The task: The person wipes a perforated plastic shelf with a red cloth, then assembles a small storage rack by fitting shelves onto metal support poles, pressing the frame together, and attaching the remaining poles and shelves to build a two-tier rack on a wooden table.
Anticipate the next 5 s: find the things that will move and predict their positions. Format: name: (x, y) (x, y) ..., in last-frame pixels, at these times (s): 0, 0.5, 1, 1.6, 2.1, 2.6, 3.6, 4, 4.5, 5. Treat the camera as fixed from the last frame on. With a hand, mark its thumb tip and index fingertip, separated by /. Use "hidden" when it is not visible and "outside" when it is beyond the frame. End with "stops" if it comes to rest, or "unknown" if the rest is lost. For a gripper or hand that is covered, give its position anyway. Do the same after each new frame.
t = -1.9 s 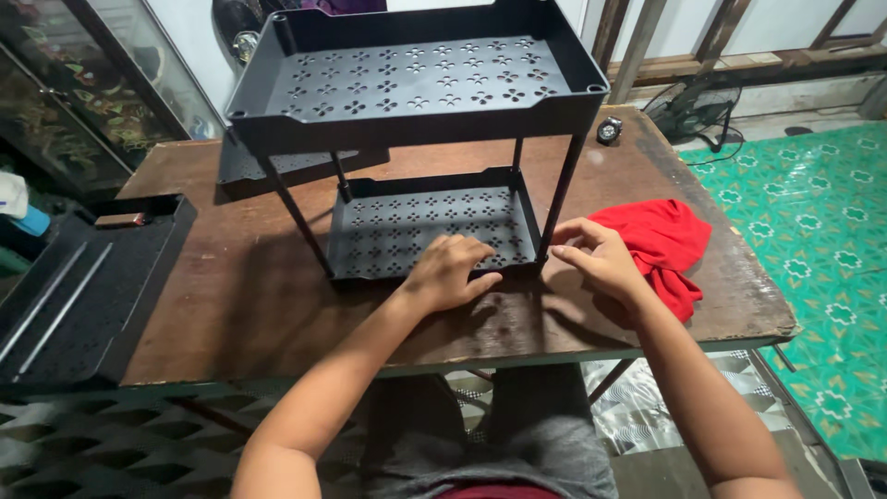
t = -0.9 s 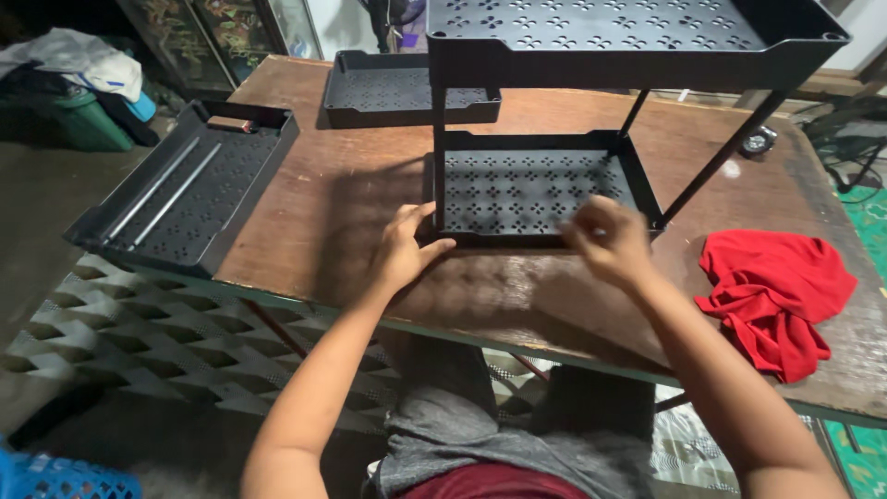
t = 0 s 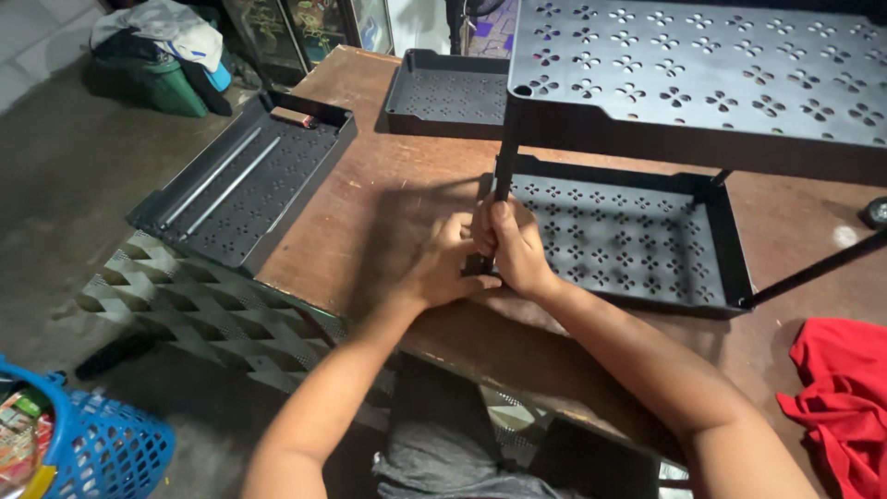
left hand: (494, 284)/(487, 251) (494, 285)/(497, 259) (500, 283)/(491, 253) (496, 286)/(495, 255) (498, 284)/(483, 252) (495, 282)/(492, 253) (486, 264)/(494, 246) (486, 240)/(463, 174) (443, 12)/(525, 19) (492, 44)/(538, 61)
right hand: (502, 208)/(491, 233) (517, 194)/(501, 229) (492, 205)/(491, 224) (477, 206)/(491, 237) (484, 214)/(485, 221) (486, 215)/(486, 232) (697, 295)/(689, 273) (886, 302)/(877, 296) (538, 206)/(540, 181) (501, 125)/(488, 142)

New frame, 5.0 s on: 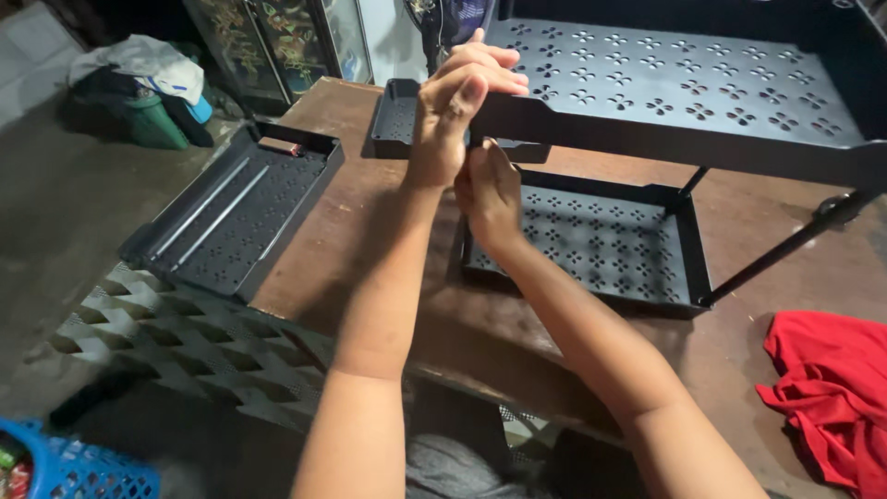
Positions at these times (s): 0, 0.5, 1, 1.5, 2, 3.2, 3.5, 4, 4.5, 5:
black two-tier plastic storage rack: (621, 166) (616, 159) (611, 169) (608, 164) (609, 165) (667, 218) (710, 261) (708, 245) (717, 228) (717, 224)
left hand: (473, 81)/(514, 94) (480, 81)/(514, 98) (480, 167)/(442, 101) (472, 267)/(454, 231) (472, 275)/(461, 248) (502, 203)/(502, 185) (523, 243)/(522, 218) (529, 233)/(566, 217) (547, 270)/(559, 224) (548, 253)/(553, 239)
right hand: (482, 151)/(470, 167) (487, 146)/(472, 175) (673, 253)/(670, 257) (719, 279)/(715, 260) (707, 287)/(708, 273) outside/(871, 222) outside outside outside outside

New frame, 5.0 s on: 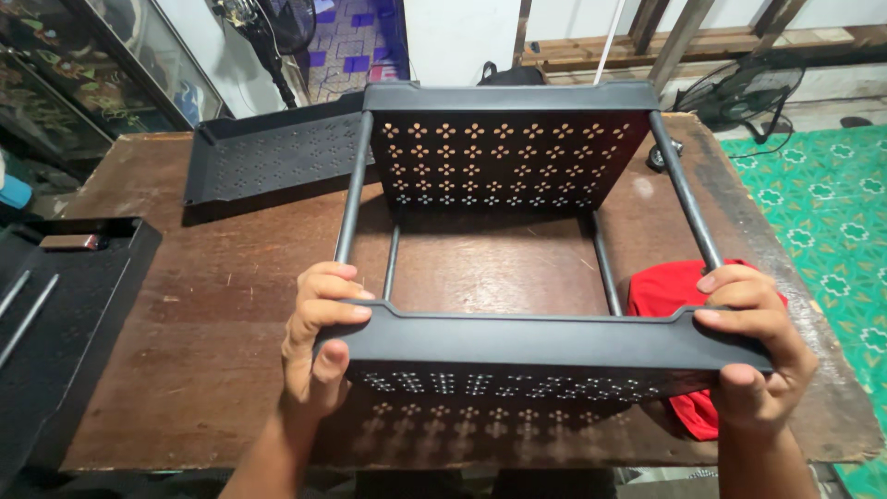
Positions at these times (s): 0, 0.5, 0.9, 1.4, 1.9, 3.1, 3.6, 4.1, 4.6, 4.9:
black two-tier plastic storage rack: (513, 256) (515, 275) (525, 277) (551, 149) (553, 156) (514, 164) (505, 185) (503, 220) (504, 210) (502, 209)
left hand: (341, 350)/(362, 315) (316, 354)/(338, 280) (308, 340)/(358, 279) (350, 319)/(354, 270) (342, 253)/(370, 281) (339, 253)/(354, 281) (345, 261)/(361, 289) (572, 367)/(561, 332) (635, 356)/(628, 334) (635, 362)/(626, 335)
right hand: (730, 377)/(704, 322) (802, 376)/(709, 266) (837, 370)/(724, 292) (714, 289)/(695, 240) (648, 346)/(665, 304) (615, 337)/(631, 306) (604, 344)/(628, 274) (695, 317)/(676, 293) (695, 288)/(665, 313) (690, 284)/(657, 310)

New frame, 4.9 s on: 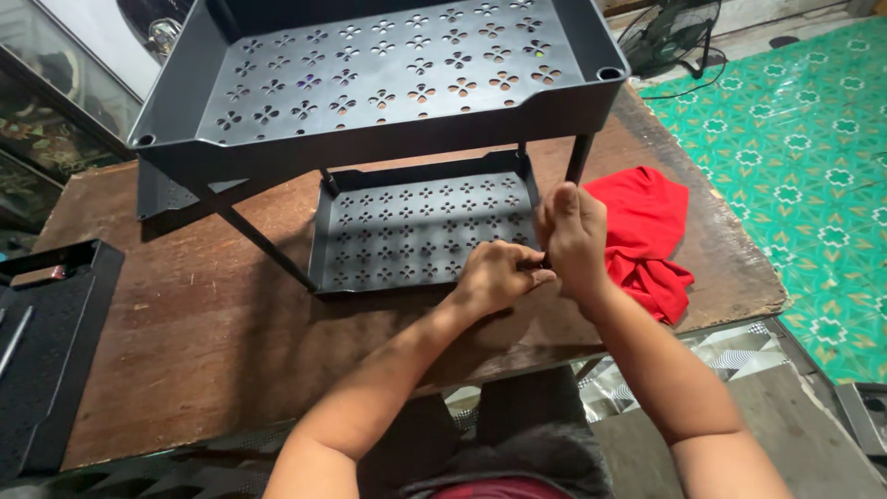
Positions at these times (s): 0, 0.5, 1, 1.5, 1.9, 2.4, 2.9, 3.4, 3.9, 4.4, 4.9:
black two-tier plastic storage rack: (409, 159) (418, 160) (413, 159) (421, 157) (420, 151) (405, 133) (406, 120) (418, 116) (420, 132) (410, 121) (414, 126)
left hand: (553, 276)/(545, 256) (546, 281)/(546, 269) (551, 288)/(542, 276) (549, 292)/(550, 277) (555, 285)/(550, 267) (546, 234)/(542, 224) (550, 133)/(553, 121) (627, 31)/(641, 34) (641, 40)/(629, 15) (480, 230)/(491, 223) (354, 268)/(321, 233)
right hand: (572, 191)/(557, 224) (568, 197)/(554, 232) (585, 211)/(570, 240) (571, 203)/(560, 240) (585, 195)/(567, 231) (572, 132)/(556, 172) (573, 135)/(540, 127) (586, 97)/(560, 121) (608, 116)/(553, 135) (581, 215)/(562, 197) (561, 235)/(542, 210)

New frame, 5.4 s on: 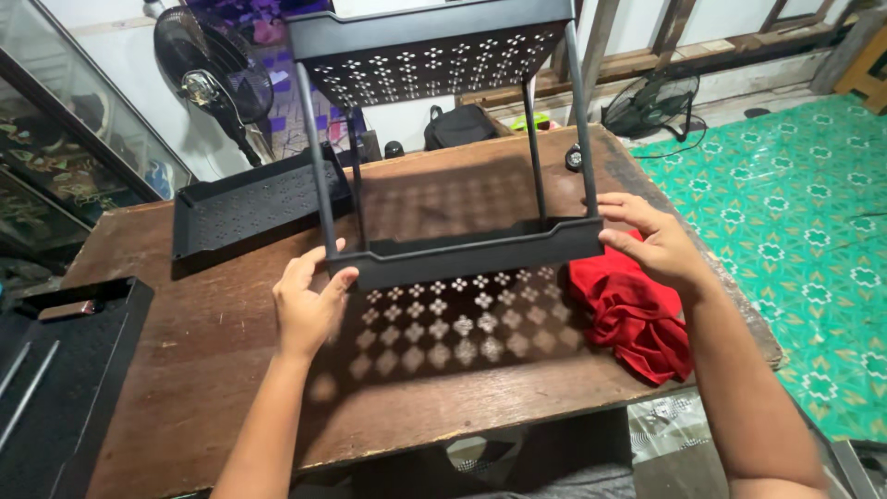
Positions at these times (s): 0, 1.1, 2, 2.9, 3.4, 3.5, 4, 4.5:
black two-tier plastic storage rack: (450, 159) (451, 202) (431, 219) (404, 289) (425, 288) stops
left hand: (356, 272)/(335, 246) (328, 240)/(330, 238) (288, 230)/(305, 226) (254, 188)/(279, 182) (440, 149)/(440, 122) (435, 147)/(445, 126) (435, 157)/(451, 140) (428, 152)/(447, 137)
right hand: (605, 238)/(599, 212) (621, 206)/(603, 205) (585, 261)/(581, 222) (582, 277)/(547, 251) (466, 85)/(445, 111) (468, 90)/(449, 120) (480, 107)/(471, 123) (478, 108)/(468, 125)

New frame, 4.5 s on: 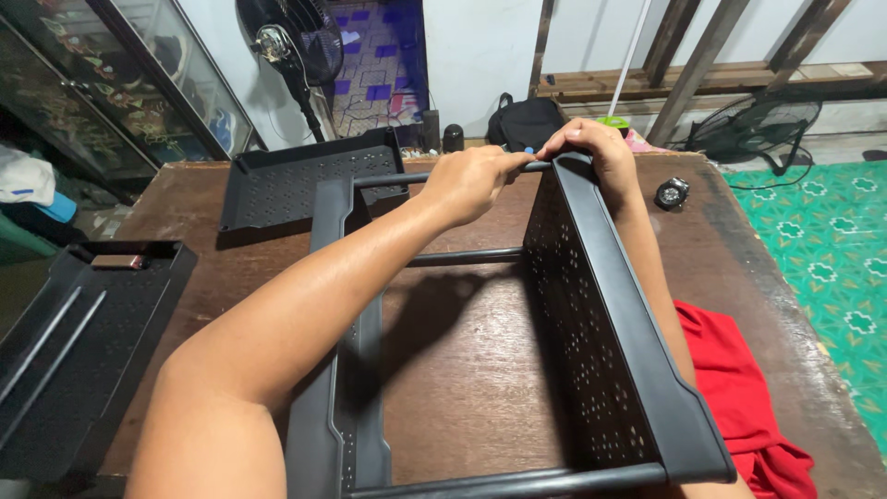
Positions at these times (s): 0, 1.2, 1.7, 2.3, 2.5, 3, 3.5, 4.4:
left hand: (507, 171)/(531, 157) (498, 174)/(527, 158) (498, 172)/(526, 161) (499, 174)/(527, 159) (520, 175)/(523, 140) (348, 160)/(373, 158) (370, 182)/(376, 195) (305, 135)/(370, 160)
right hand: (575, 130)/(559, 147) (579, 138)/(558, 148) (576, 138)/(558, 144) (574, 139)/(555, 145) (569, 143)/(553, 145) (550, 151)/(515, 153) (531, 162)/(525, 175) (592, 116)/(552, 129)

